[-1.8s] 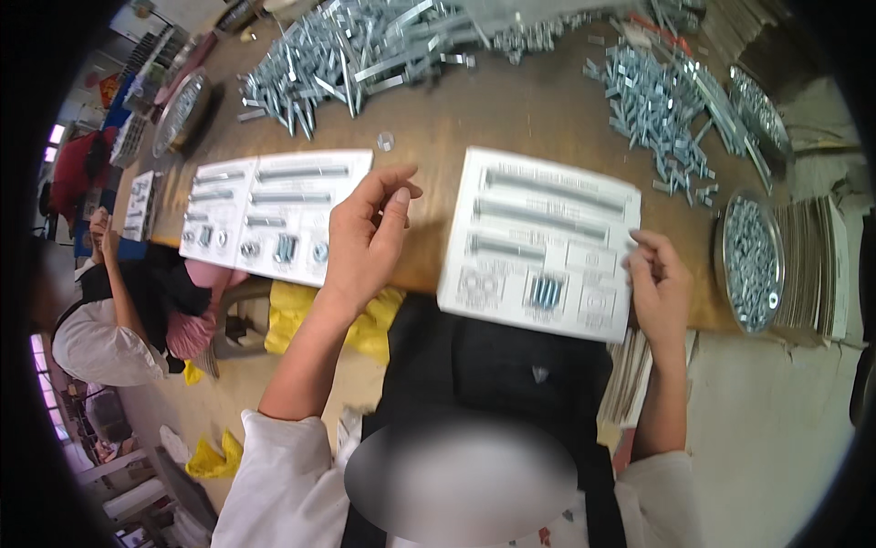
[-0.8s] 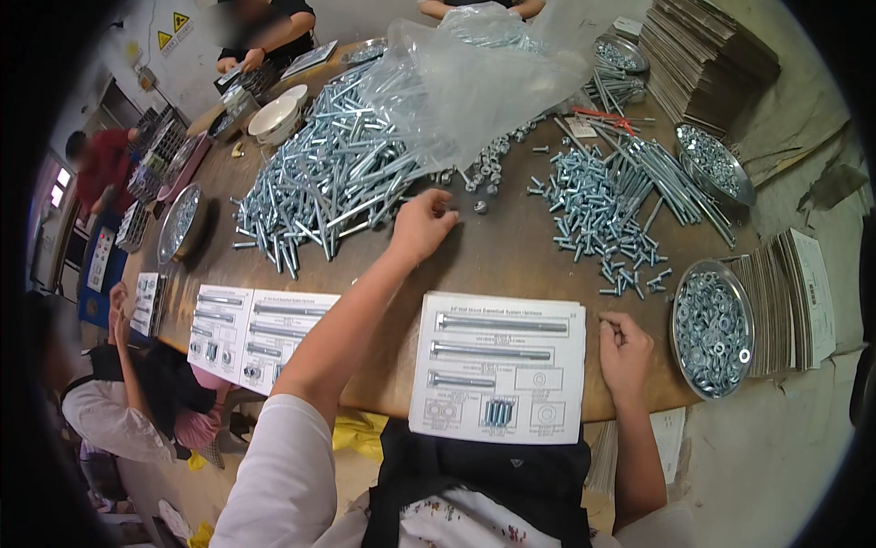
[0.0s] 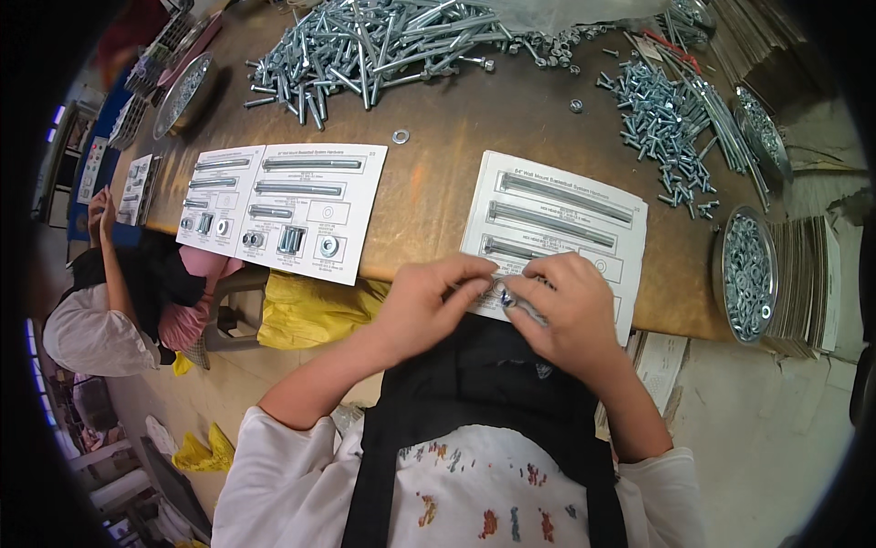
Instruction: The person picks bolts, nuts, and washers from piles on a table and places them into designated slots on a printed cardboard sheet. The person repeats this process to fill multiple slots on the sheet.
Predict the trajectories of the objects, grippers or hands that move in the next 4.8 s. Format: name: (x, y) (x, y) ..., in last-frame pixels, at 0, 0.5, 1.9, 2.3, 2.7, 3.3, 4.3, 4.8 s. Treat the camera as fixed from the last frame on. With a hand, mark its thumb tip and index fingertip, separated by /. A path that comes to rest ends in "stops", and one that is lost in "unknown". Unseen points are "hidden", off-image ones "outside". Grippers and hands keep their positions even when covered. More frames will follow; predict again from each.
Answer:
pair of hex nuts: (501, 292) (487, 285) stops
stack of metal washers: hidden hidden (751, 299) (751, 292) (766, 276) (637, 281) (615, 307) (605, 317)
left hand: (483, 283)/(490, 264) (469, 290)/(476, 253) (475, 288)/(485, 276) (537, 313)/(550, 305) (601, 283)/(604, 267) (608, 251)/(631, 258) (575, 380)/(584, 383) (619, 312)/(632, 302)
right hand: (519, 307)/(517, 282) (511, 310)/(520, 275) (737, 306)/(740, 293) (737, 294)/(740, 291) (745, 280)/(748, 266) (613, 288)/(635, 244) (606, 319)/(612, 271) (633, 332)/(643, 318)

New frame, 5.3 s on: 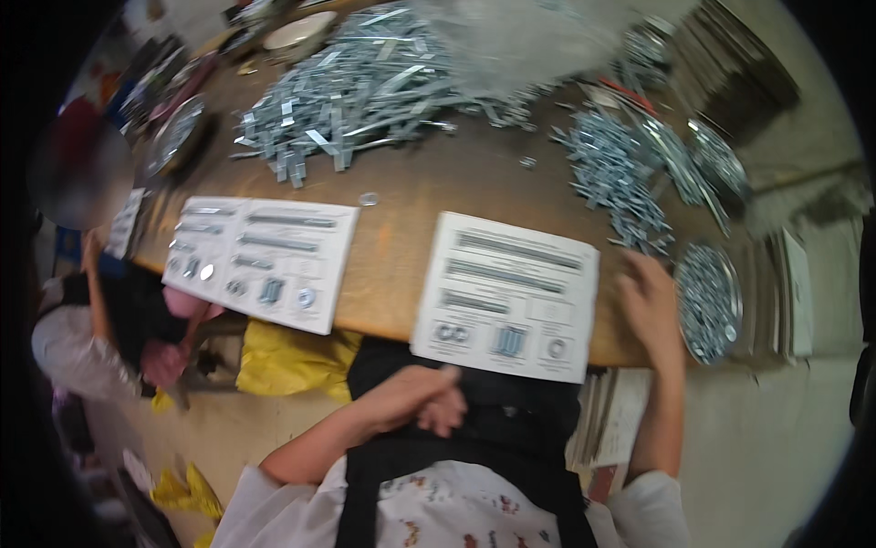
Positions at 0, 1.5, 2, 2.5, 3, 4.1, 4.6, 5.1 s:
printed cardboard sheet: (508, 295) (502, 314) (455, 294) (420, 282) (333, 273) (209, 249) (210, 236) (210, 236)
printed cardboard sheet: hidden hidden (548, 343) (548, 343) (548, 343) (548, 343) (507, 316) (515, 294)
printed cardboard sheet: (289, 262) (289, 262) (289, 262) (289, 262) (224, 251) (150, 238) (164, 224) (164, 224)
left hand: (453, 370)/(458, 408) (409, 358)/(408, 345) (367, 345)/(371, 335) (346, 337)/(354, 333) (271, 316)/(278, 312) (185, 270)/(190, 267) (460, 405)/(483, 358) (499, 382)/(509, 331)
right hand: (631, 281)/(633, 255) (606, 289)/(607, 288) (551, 249)/(542, 239) (515, 227)/(508, 220) (429, 210)/(422, 207) (264, 222)/(254, 199) (381, 179)/(369, 157) (688, 192)/(688, 182)

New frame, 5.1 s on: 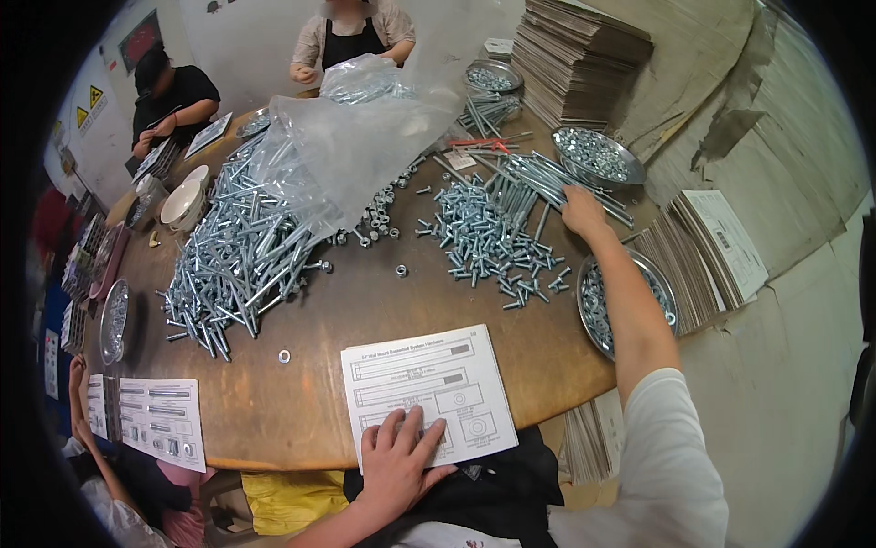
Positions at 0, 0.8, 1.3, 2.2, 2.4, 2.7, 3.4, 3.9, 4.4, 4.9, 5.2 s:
longest hex bolt: (575, 196) (424, 327) (410, 355) (402, 363) stops
long hex bolt: (575, 199) (433, 327) (429, 351) (448, 360) (453, 362) (401, 358) (421, 395) (424, 382) stops
medium hex bolt: hidden hidden hidden hidden hidden hidden hidden hidden (219, 350) (392, 438) (396, 413)
left hand: (452, 470)/(438, 427) (422, 444)/(411, 420) (360, 379)/(359, 366) (399, 388)/(402, 366) (340, 372)/(339, 350) (367, 410)/(364, 392) (366, 407)/(362, 393) (365, 396)/(359, 382) (235, 356)/(216, 346) (401, 448)/(396, 434) (373, 440)/(360, 417)
right hand: (568, 204)/(565, 195) (461, 325)/(446, 313) (457, 356)/(446, 340) (400, 380)/(382, 354) (422, 340)/(412, 352) (389, 328)/(361, 328) (472, 393)/(468, 377) (481, 373)/(474, 363) (479, 365)/(474, 359) (416, 446)/(403, 426) (415, 417)/(410, 410)

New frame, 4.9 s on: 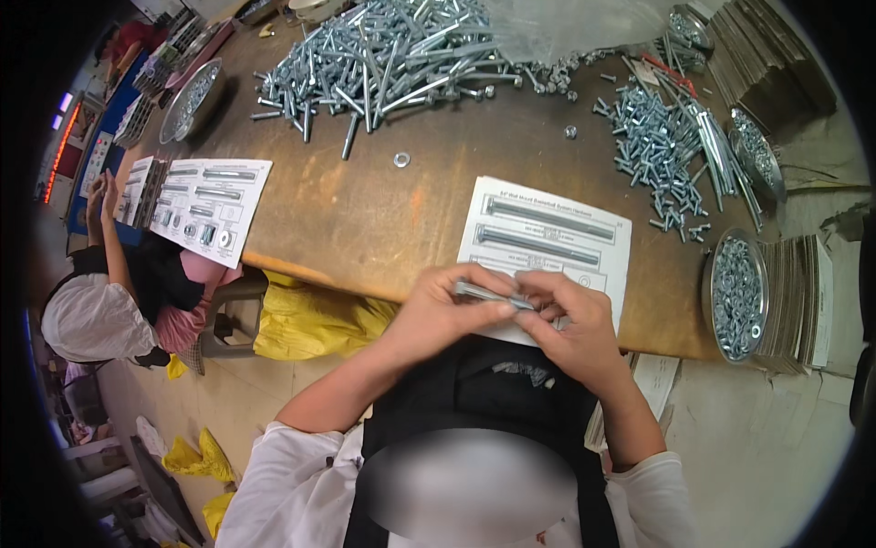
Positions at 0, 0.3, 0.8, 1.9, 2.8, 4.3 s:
medium hex bolt: (493, 295) (500, 271) stops
pair of hex nuts: hidden hidden hidden (483, 304) (463, 309) hidden
bunch of small bolts: hidden hidden hidden hidden (645, 237) (559, 310)
left hand: (506, 309)/(505, 292) (466, 289)/(464, 257) (473, 211)/(472, 203) (482, 145)/(482, 141) (618, 213)/(625, 202) (571, 311)/(561, 290)
right hand: (522, 314)/(522, 285) (526, 283)/(526, 273) (585, 190)/(592, 161) (492, 309)/(497, 283) (638, 237)/(648, 221) (606, 288)/(615, 280)

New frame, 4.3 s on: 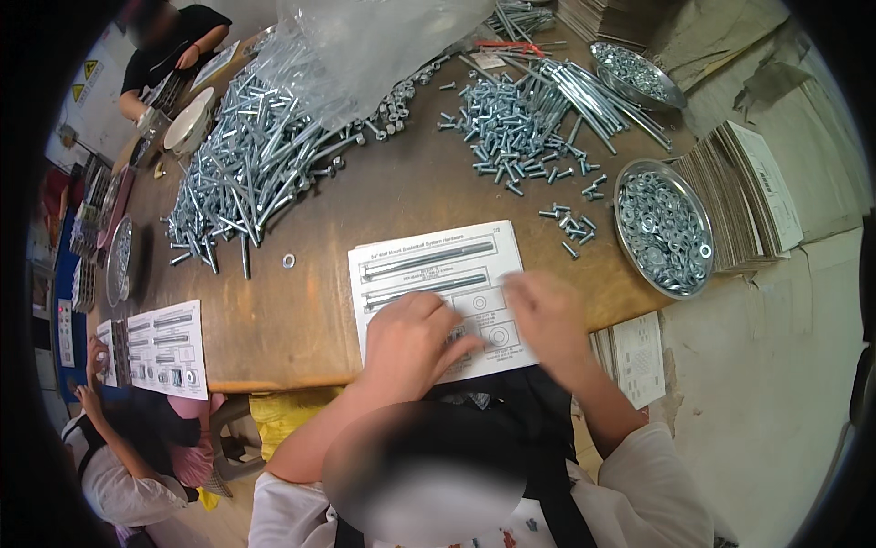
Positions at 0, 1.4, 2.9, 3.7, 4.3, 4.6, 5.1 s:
bunch of small bolts: (463, 340) (439, 343) (454, 349) (452, 347) stops
left hand: (476, 335)/(457, 320) (438, 361)/(436, 353) (457, 367)/(453, 322) (459, 365)/(454, 316) (442, 368)/(435, 329) (410, 374)/(401, 344) (445, 376)/(452, 367)
right hand: (508, 296)/(515, 283) (456, 336)/(449, 323) (471, 333)/(468, 328) (467, 332)/(465, 328) (466, 362)/(462, 340) (581, 281)/(584, 266) (645, 265)/(645, 248)

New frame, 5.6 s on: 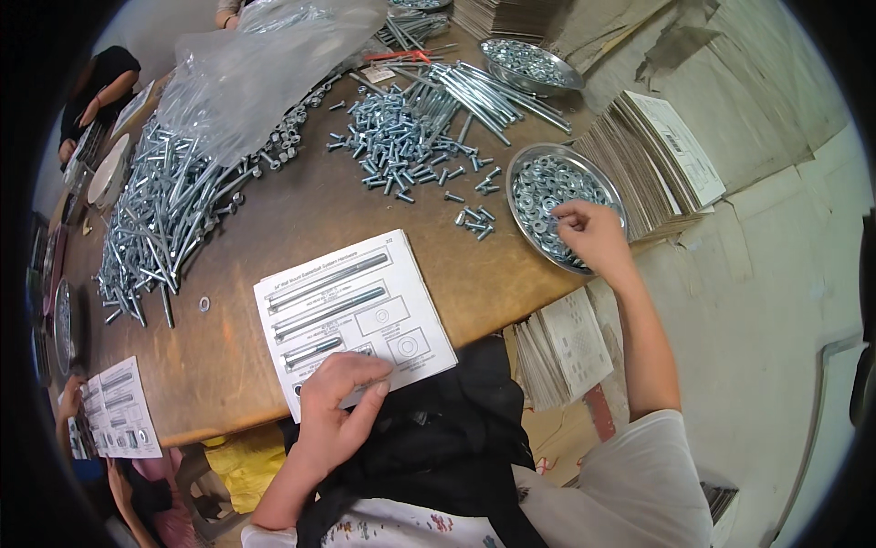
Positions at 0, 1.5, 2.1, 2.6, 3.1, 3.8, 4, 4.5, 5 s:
printed cardboard sheet: (355, 323) (355, 323) (355, 323) (355, 323) (352, 323) (348, 334) (284, 361) (212, 381) (182, 390)
stack of metal washers: (558, 221) (485, 332) (483, 350) (445, 331) stops
left hand: (384, 387)/(387, 373) (464, 311)/(495, 295) (438, 340)/(483, 327) (417, 440)/(443, 421) (302, 414)/(302, 404) (298, 419)/(299, 406) (248, 442)/(250, 430) (189, 446)/(190, 437) (165, 445)/(166, 441)
right hand: (563, 229)/(553, 215) (490, 342)/(471, 278) (462, 366)/(448, 325) (426, 349)/(415, 328) (420, 230)/(413, 226) (422, 243)/(420, 240) (342, 264)/(340, 262) (235, 296)/(236, 295) (201, 331)/(198, 314)

